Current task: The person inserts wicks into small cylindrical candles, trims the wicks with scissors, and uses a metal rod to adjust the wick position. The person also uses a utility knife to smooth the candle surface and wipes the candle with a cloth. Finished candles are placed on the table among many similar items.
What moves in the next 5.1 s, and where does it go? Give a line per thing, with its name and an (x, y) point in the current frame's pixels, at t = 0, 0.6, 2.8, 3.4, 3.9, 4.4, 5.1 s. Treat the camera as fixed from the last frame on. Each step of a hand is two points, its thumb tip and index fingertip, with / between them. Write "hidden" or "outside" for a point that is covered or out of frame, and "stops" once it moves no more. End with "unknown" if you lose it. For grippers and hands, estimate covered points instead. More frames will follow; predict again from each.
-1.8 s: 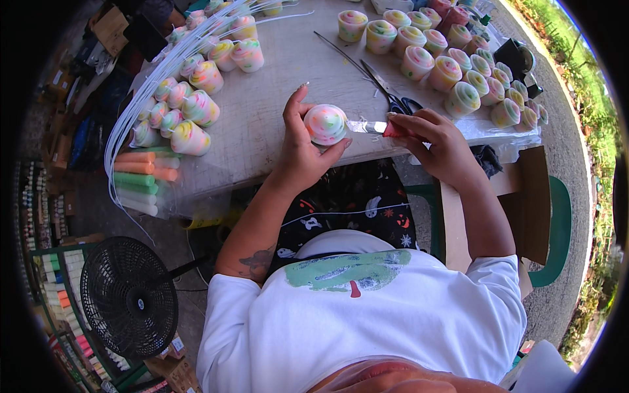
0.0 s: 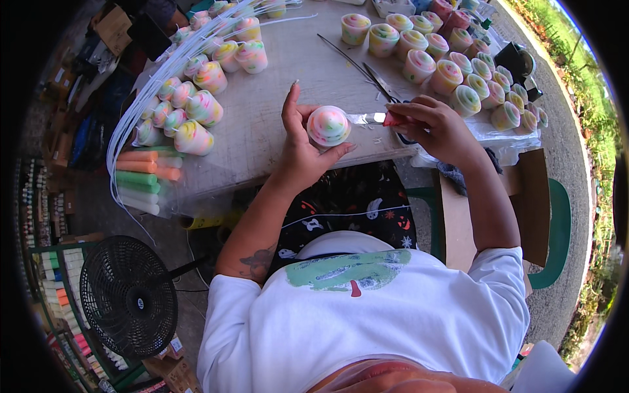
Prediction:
pastel swirl candle: (328, 126) (328, 122) (331, 123) (331, 123) (331, 123) (331, 123) (299, 122)
red utility knife: (385, 119) (382, 110) (384, 95) stops
long white wick: (346, 214) (346, 214) (346, 214) (300, 216) (302, 205) (342, 168) (386, 142)
right hand: (402, 129)/(392, 108) (395, 120)/(385, 99) (398, 153)/(389, 136) (319, 224)/(309, 208) (315, 223)/(305, 210) (371, 191)/(367, 179) (410, 164)/(409, 159)

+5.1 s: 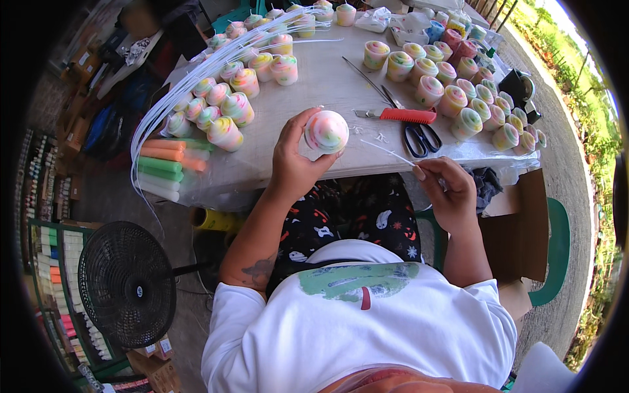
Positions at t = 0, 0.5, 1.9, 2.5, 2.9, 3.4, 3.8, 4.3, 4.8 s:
pastel swirl candle: (325, 132) (322, 139) (342, 150) (350, 157) (354, 157) (339, 132) (333, 139) stops
red utility knife: (398, 115) (398, 115) (398, 115) (398, 115) (398, 115) (387, 114) (380, 139) (368, 141) (362, 132)
long white wick: (398, 157) (376, 171) (375, 165) (315, 139) (315, 136) (365, 179) (351, 182) stops
left hand: (336, 147)/(319, 111) (296, 125)/(325, 126) (340, 150)/(336, 131) (358, 162)/(340, 140) (363, 165)/(342, 141) (324, 123)/(337, 111) (314, 121)/(330, 112) (320, 126)/(331, 116) (328, 127)/(335, 117)
right hand: (419, 174)/(418, 169) (400, 188)/(397, 179) (380, 178)/(382, 167) (378, 178)/(379, 171) (381, 180)/(380, 166) (387, 119)/(379, 101) (383, 149)/(370, 118) (374, 154)/(356, 128) (373, 157)/(355, 133)

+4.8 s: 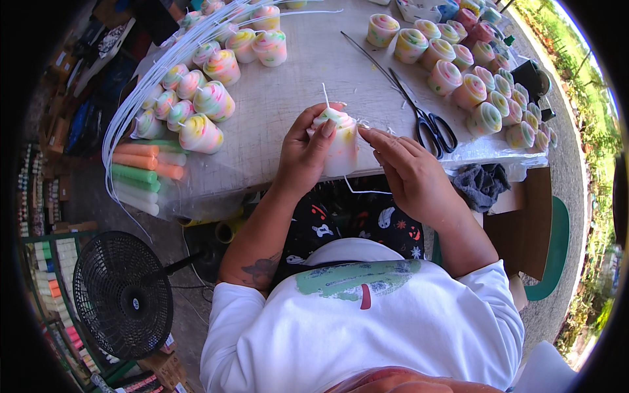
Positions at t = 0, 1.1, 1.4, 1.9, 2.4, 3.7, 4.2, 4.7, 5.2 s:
pastel swirl candle: (336, 142) (336, 142) (336, 141) (334, 142) (332, 143) (329, 131) (394, 141) (393, 128) (392, 115)
red utility knife: (371, 132) (377, 132) (380, 132) (392, 138) (431, 154) (456, 120) (483, 163) stops
long white wick: (354, 192) (354, 192) (353, 193) (352, 192) (351, 192) (353, 183) (396, 207) (416, 215) (407, 70)
dark gray cloth: (480, 186) (480, 186) (480, 186) (480, 186) (480, 186) (480, 186) (476, 183) (426, 159) (448, 205)
left hand: (328, 124)/(336, 109) (326, 120)/(338, 108) (326, 121)/(338, 110) (325, 122)/(333, 109) (313, 119)/(325, 106) (304, 106)/(327, 99) (365, 100)/(407, 116) (411, 121)/(415, 98) (318, 77)/(388, 51)
right hand: (383, 162)/(363, 133) (384, 160)/(365, 141) (382, 158)/(367, 139) (379, 159)/(364, 142) (379, 166)/(357, 137) (385, 101)/(381, 80) (478, 183)/(487, 179) (424, 120)/(436, 100) (380, 149)/(379, 106)

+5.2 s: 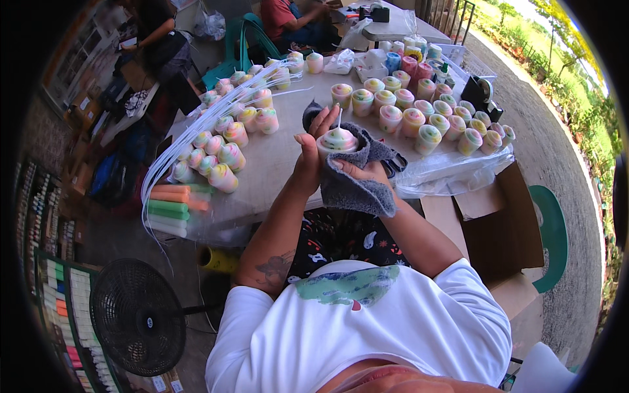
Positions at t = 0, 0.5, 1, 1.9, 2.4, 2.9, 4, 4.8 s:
pastel swirl candle: (337, 147) (348, 123) (257, 205) (294, 167) (312, 171) (320, 197) (329, 205) (329, 202)
long white wick: (340, 118) (350, 95) (317, 225) (326, 226) (338, 228) (261, 196) (347, 192) (334, 192)
dark gray cloth: (359, 177) (365, 153) (327, 141) (456, 121) (449, 196) stops
left hand: (288, 131)/(333, 109) (323, 151)/(309, 125) (239, 202)/(260, 187) (291, 161)/(288, 143) (305, 164)/(299, 146) (212, 193)/(222, 180) (340, 226)/(326, 187) (342, 224)/(322, 169)
right hand: (329, 167)/(332, 145) (354, 126)/(346, 121) (325, 118)/(322, 122) (471, 124)/(472, 105) (392, 193)/(406, 159) (326, 217)/(319, 177) (342, 230)/(335, 176) (338, 215)/(334, 190)

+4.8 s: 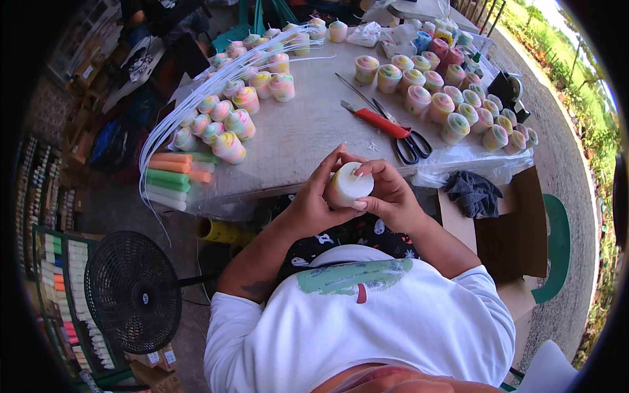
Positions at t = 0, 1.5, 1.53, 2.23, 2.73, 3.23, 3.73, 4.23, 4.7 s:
pastel swirl candle: (349, 185) (344, 175) (344, 175) (339, 174) (334, 173) (338, 176) (338, 178) (339, 182) (337, 190)
left hand: (359, 210)/(343, 147) (357, 190)/(340, 150) (357, 190)/(341, 151) (340, 188)/(338, 147) (336, 187)/(341, 148) (337, 192)/(344, 153) (349, 192)/(339, 153) (353, 199)/(341, 161) (351, 205)/(340, 167)
right hand: (358, 202)/(357, 172) (360, 176)/(354, 163) (359, 176)/(354, 163) (365, 187)/(363, 173) (369, 199)/(363, 179) (366, 195)/(364, 183) (369, 176)/(365, 167) (356, 183)/(354, 176) (353, 189)/(350, 183)

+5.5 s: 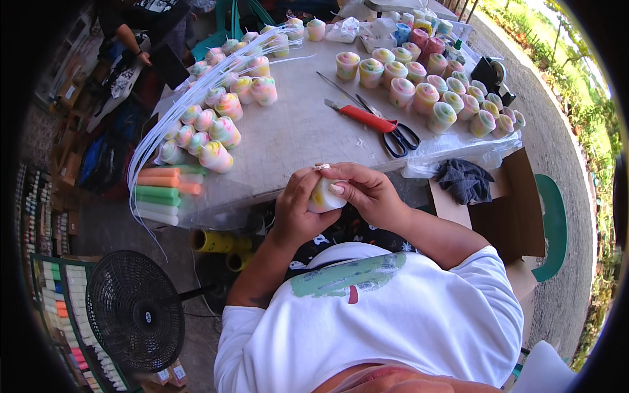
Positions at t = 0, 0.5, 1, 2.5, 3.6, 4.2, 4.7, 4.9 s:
pastel swirl candle: (325, 194) (313, 178) (318, 170) (320, 160) (325, 161) (320, 161) (311, 160) (252, 136)
long white wick: hidden (316, 173) (319, 166) (328, 159) hidden hidden (315, 156) (285, 172)
dark-handled scissors: (392, 132) (392, 132) (400, 133) (452, 170) (390, 165) (394, 163) (379, 148) (383, 164)
left hand: (337, 202)/(321, 169) (335, 194)/(309, 168) (339, 186)/(318, 155) (330, 172)/(316, 142) (331, 172)/(316, 142) (331, 172)/(315, 142) (328, 168)/(305, 138) (241, 131)/(260, 116)
right hand: (334, 190)/(320, 172) (368, 124)/(369, 114) (406, 142)/(409, 126) (391, 171)/(408, 133) (366, 179)/(374, 136) (362, 173)/(378, 125) (355, 173)/(362, 122) (401, 183)/(364, 163)

